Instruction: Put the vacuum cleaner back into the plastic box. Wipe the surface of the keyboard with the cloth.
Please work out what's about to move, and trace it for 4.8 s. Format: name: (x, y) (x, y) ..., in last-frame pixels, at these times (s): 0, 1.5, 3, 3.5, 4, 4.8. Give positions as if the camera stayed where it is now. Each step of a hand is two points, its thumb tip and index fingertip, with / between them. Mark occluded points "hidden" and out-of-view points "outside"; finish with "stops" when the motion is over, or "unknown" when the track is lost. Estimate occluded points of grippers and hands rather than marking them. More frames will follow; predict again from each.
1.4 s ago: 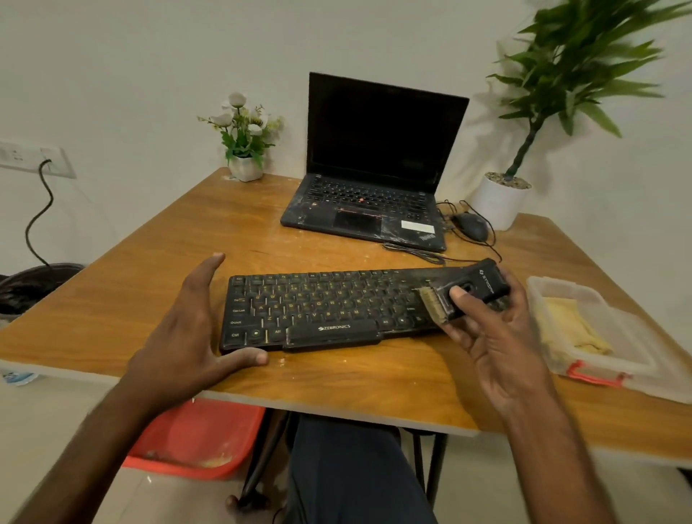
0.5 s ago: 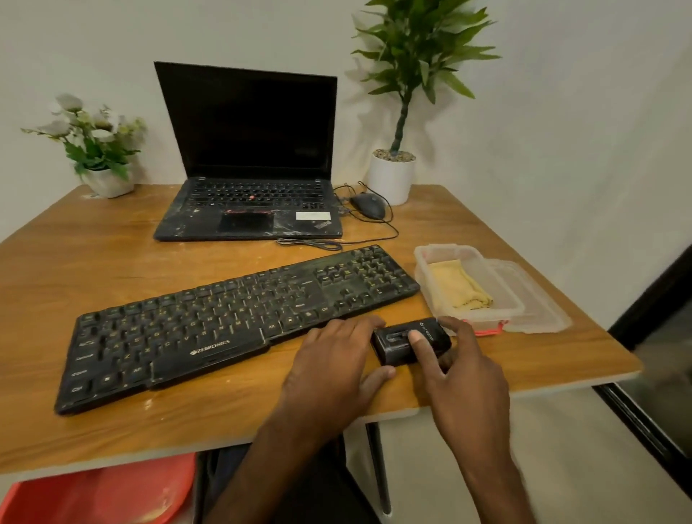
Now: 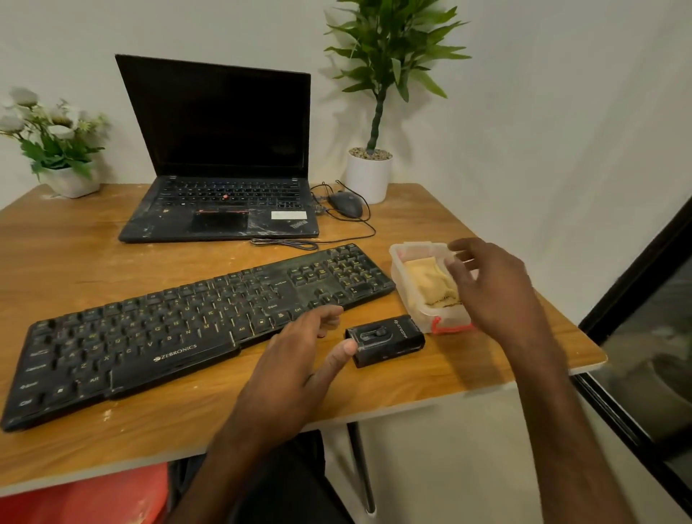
black wired keyboard: (216, 320) (122, 349) (113, 357) (114, 356) (103, 359) (83, 359)
yellow cloth: (431, 281) (412, 270) (266, 298) (265, 288) (271, 293) (243, 273)
left hand: (355, 337)/(346, 303) (261, 374)/(242, 263) (288, 372)/(241, 265) (288, 368)/(234, 261) (262, 386)/(220, 255) (228, 397)/(194, 255)
right hand: (449, 253)/(449, 244) (407, 254)/(405, 239) (277, 296)/(254, 294) (269, 286)/(249, 280) (269, 285)/(250, 282) (243, 274)/(223, 265)

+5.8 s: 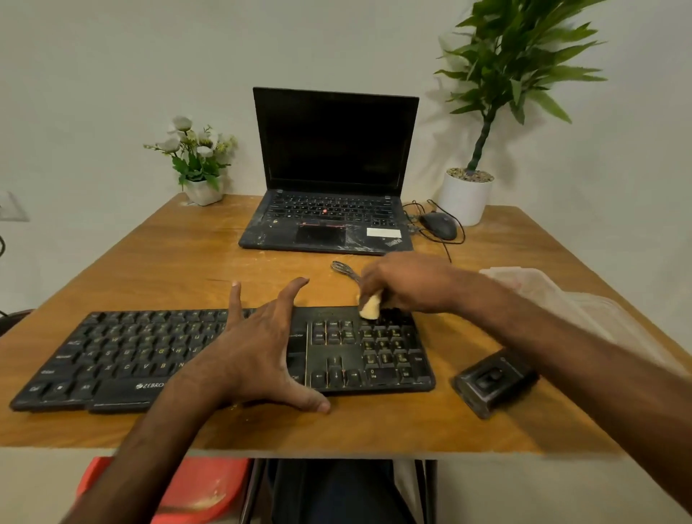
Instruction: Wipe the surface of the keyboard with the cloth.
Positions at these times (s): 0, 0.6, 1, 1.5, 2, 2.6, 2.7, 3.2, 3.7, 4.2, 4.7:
yellow cloth: (371, 305) (370, 310) (428, 313) (388, 312) (373, 300) (405, 293) (376, 295) (398, 292) (412, 296) (433, 314) (406, 315)
left hand: (335, 406)/(307, 269) (397, 398)/(365, 281) (391, 402)/(365, 282) (391, 404)/(360, 313) (392, 404)/(357, 321) (390, 406)/(357, 281) (391, 407)/(357, 278) (387, 403)/(354, 297) stops
right hand: (373, 302)/(353, 300) (382, 306)/(361, 302) (438, 308)/(414, 303) (397, 310)/(372, 304) (377, 300)/(355, 288) (410, 291)/(391, 287) (383, 294)/(365, 288) (404, 291)/(383, 285) (418, 294)/(397, 286) (443, 306)/(416, 308) (420, 315)/(392, 311)

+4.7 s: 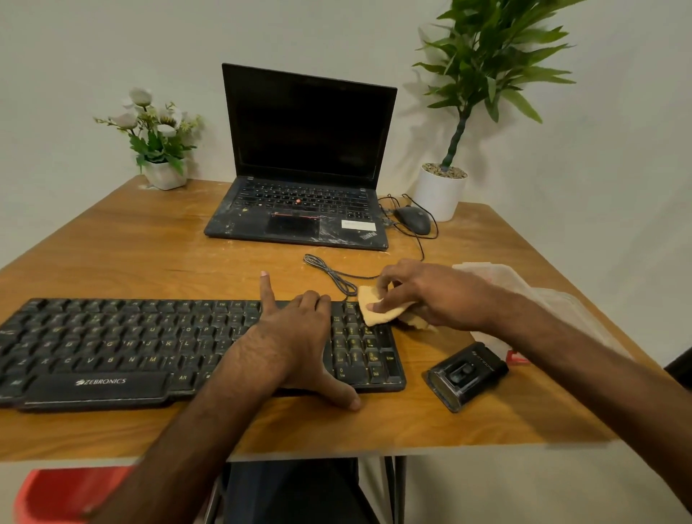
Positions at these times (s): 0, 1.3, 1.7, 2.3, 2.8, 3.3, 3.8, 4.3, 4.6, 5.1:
black wired keyboard: (192, 347) (191, 347) (182, 352) (181, 349) stops
yellow cloth: (381, 308) (396, 312) (370, 305) (370, 314) (366, 309) (372, 324) (369, 324) (371, 341) (396, 359) (384, 393)
left hand: (358, 400)/(328, 292) (361, 400)/(327, 294) (356, 398)/(321, 292) (355, 400)/(321, 293) (374, 394)/(328, 291) (371, 392)/(327, 290) stops
right hand: (395, 309)/(367, 304) (383, 307)/(380, 291) (373, 312)/(358, 298) (382, 324)/(359, 308) (382, 318)/(354, 299) (386, 335)/(355, 320) (383, 332)/(354, 314) (378, 350)/(355, 328) (386, 349)/(365, 333) (391, 373)/(356, 364)

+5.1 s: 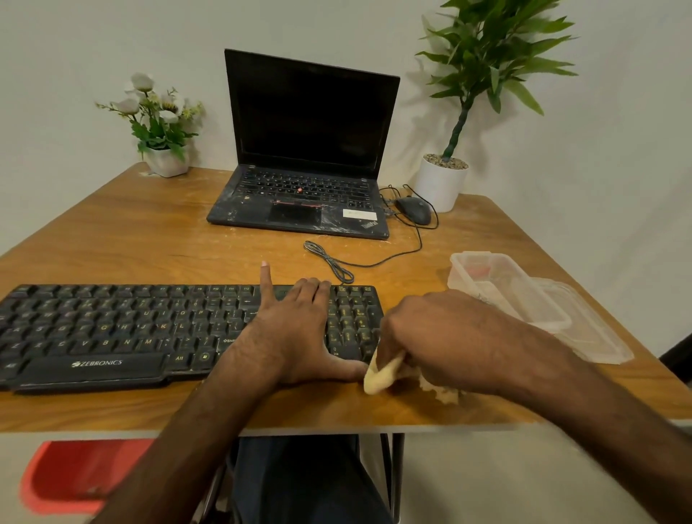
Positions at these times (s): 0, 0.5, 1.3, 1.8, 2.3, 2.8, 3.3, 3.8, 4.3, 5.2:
yellow cloth: (387, 372) (357, 301) (372, 333) (375, 334) (361, 309) (338, 280) (359, 279) (349, 332) (329, 312) (361, 359)
left hand: (370, 369)/(327, 274) (362, 370)/(330, 276) (361, 370)/(329, 275) (361, 370)/(329, 276) (363, 369)/(329, 276) (365, 370)/(323, 268) (367, 367)/(324, 261) (366, 369)/(332, 255) (339, 377)/(307, 273) (339, 382)/(308, 277)
right hand: (395, 353)/(360, 345) (368, 316)/(343, 287) (385, 340)/(353, 318) (384, 345)/(346, 321) (372, 319)/(343, 301) (347, 291)/(327, 268) (359, 279)/(341, 263) (361, 349)/(334, 325) (345, 333)/(321, 305) (369, 367)/(342, 351)

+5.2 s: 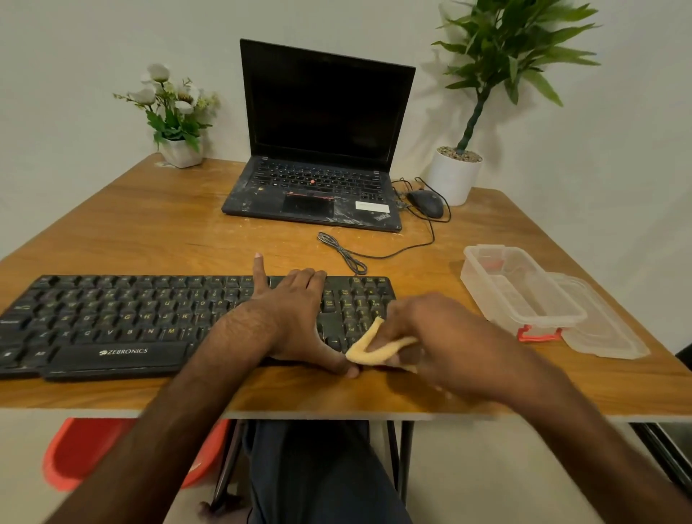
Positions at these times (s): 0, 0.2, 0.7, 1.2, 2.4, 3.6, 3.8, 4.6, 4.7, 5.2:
black wired keyboard: (208, 320) (208, 320) (206, 321) (202, 327) stops
yellow cloth: (375, 348) (367, 251) (351, 337) (357, 329) (407, 338) (363, 316) (352, 308) (346, 277) (336, 277) (327, 275)
left hand: (353, 370)/(322, 267) (354, 368)/(323, 268) (351, 367)/(321, 266) (347, 365)/(318, 267) (350, 369)/(316, 270) (349, 370)/(317, 271) (351, 369)/(319, 271) (292, 379)/(266, 268) stops
right hand: (383, 355)/(357, 340) (376, 260)/(359, 242) (360, 358)/(340, 323) (353, 416)/(348, 355) (394, 391)/(404, 345) (351, 323)/(341, 300) (340, 303)/(337, 281) (344, 277)/(337, 258) (336, 279)/(331, 264) (322, 284)/(316, 270)

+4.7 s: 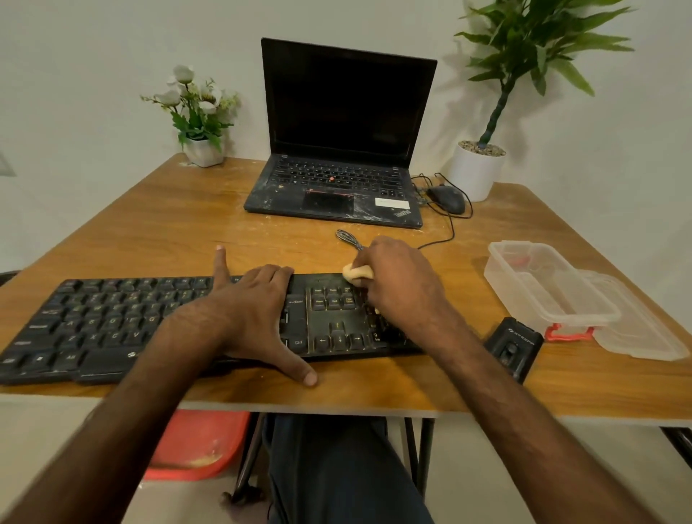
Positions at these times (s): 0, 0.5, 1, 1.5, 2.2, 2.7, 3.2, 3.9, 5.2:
yellow cloth: (358, 273) (349, 272) (331, 289) (325, 282) (341, 276) (343, 296) (335, 291) (336, 309) (344, 337)
right hand: (357, 276)/(352, 260) (345, 280)/(338, 266) (334, 300)/(317, 289) (337, 294)/(310, 266) (360, 284)/(331, 266) (361, 301)/(331, 285) (365, 307)/(323, 277) (345, 333)/(319, 290) (369, 414)/(343, 371)

